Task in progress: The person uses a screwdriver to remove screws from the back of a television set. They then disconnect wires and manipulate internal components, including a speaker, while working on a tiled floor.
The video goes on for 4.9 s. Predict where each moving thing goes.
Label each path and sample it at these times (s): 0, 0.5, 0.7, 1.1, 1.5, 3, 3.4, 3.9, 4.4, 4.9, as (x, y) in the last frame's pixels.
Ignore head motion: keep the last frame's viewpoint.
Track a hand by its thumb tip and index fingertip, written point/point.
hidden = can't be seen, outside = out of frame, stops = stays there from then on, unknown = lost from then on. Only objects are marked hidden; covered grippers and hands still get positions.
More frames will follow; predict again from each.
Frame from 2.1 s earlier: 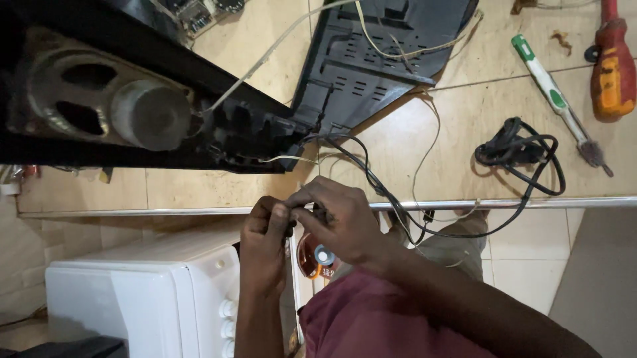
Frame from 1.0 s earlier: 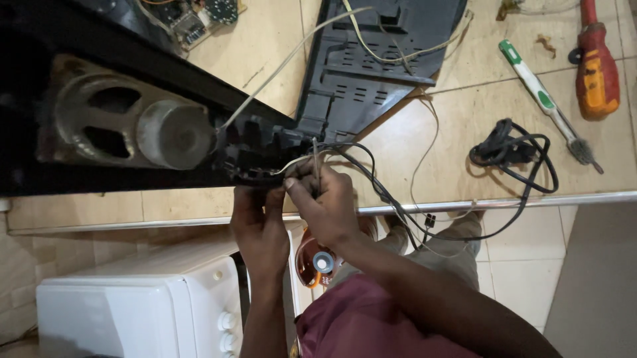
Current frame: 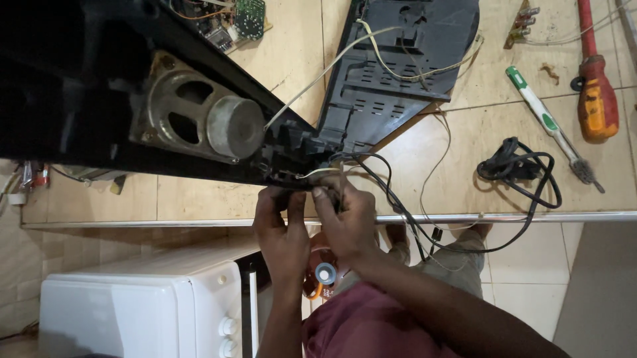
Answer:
yellow-handled screwdriver: (341, 194) (344, 208) (344, 210) (344, 218) (342, 220) (352, 236) (370, 322) (391, 212) (382, 208) (382, 210)
left hand: (302, 191)/(298, 188) (313, 193)/(293, 184) (307, 192)/(287, 182) (298, 197)/(281, 187) (299, 200)/(282, 197) (294, 201)/(278, 191) (296, 202)/(277, 191) (298, 205)/(278, 192) stops
right hand: (318, 190)/(312, 193) (321, 202)/(311, 190) (320, 200)/(308, 191) (325, 195)/(304, 193) (319, 202)/(297, 192) (323, 227)/(313, 196) (380, 337)/(358, 314) (416, 230)/(408, 206) (406, 224)/(394, 200) (403, 220)/(392, 200)

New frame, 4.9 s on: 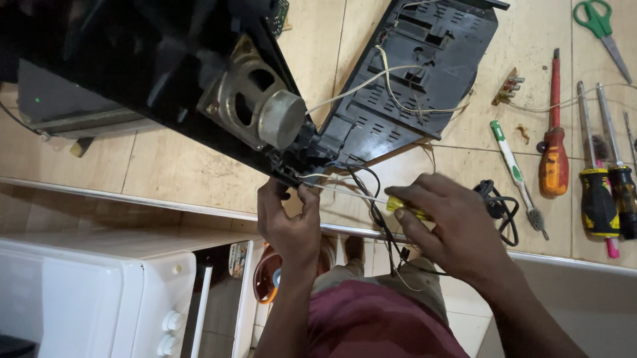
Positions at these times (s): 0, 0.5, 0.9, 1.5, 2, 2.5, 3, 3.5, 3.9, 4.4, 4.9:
yellow-handled screwdriver: (383, 202) (377, 204) (375, 209) (375, 209) (377, 213) (375, 213) (374, 213) (368, 218) (370, 222) (365, 220) (372, 217)
left hand: (300, 189)/(286, 173) (298, 188)/(284, 172) (298, 187)/(282, 172) (300, 186)/(286, 172) (307, 192)/(288, 169) (307, 191)/(292, 172) (303, 188)/(290, 175) (299, 185)/(284, 173) (293, 174)/(271, 153) (291, 174)/(275, 160) (289, 173)/(273, 160)
right hand: (402, 214)/(394, 195) (394, 214)/(395, 201) (383, 224)/(393, 209) (385, 222)/(388, 210) (392, 223)/(393, 214) (384, 228)/(390, 209) (388, 227)/(388, 214) (376, 233)/(380, 219) (377, 241)/(384, 214) (383, 224)/(373, 214) (371, 228)/(380, 219)

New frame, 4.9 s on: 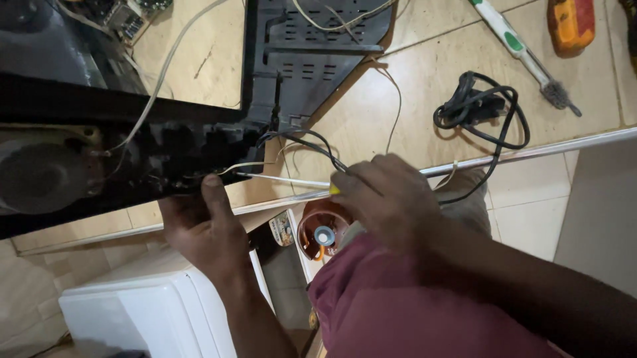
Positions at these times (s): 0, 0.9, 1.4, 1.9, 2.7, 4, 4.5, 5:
yellow-handled screwdriver: (323, 186) (319, 186) (313, 189) (322, 186) (321, 189) (323, 186) (317, 197) (314, 189)
left hand: (213, 175)/(187, 168) (211, 174)/(189, 178) (206, 183)/(182, 175) (207, 181)/(185, 169) (205, 186)/(184, 177) (207, 187)/(184, 174) (208, 175)/(190, 176) (203, 171)/(185, 176)
right hand: (326, 200)/(336, 184) (330, 168)/(320, 158) (343, 210)/(316, 188) (339, 194)/(326, 178) (338, 202)/(324, 187) (339, 199)/(325, 177) (321, 197)/(323, 187) (321, 196)/(312, 195)

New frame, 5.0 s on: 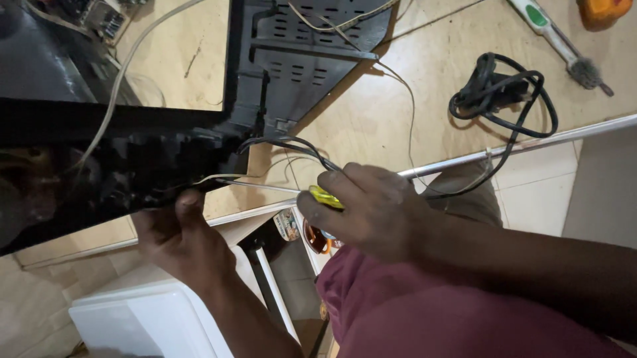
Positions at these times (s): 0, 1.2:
left hand: (190, 178)/(172, 184) (183, 178)/(154, 173)
right hand: (315, 201)/(305, 200) (302, 201)/(281, 197)

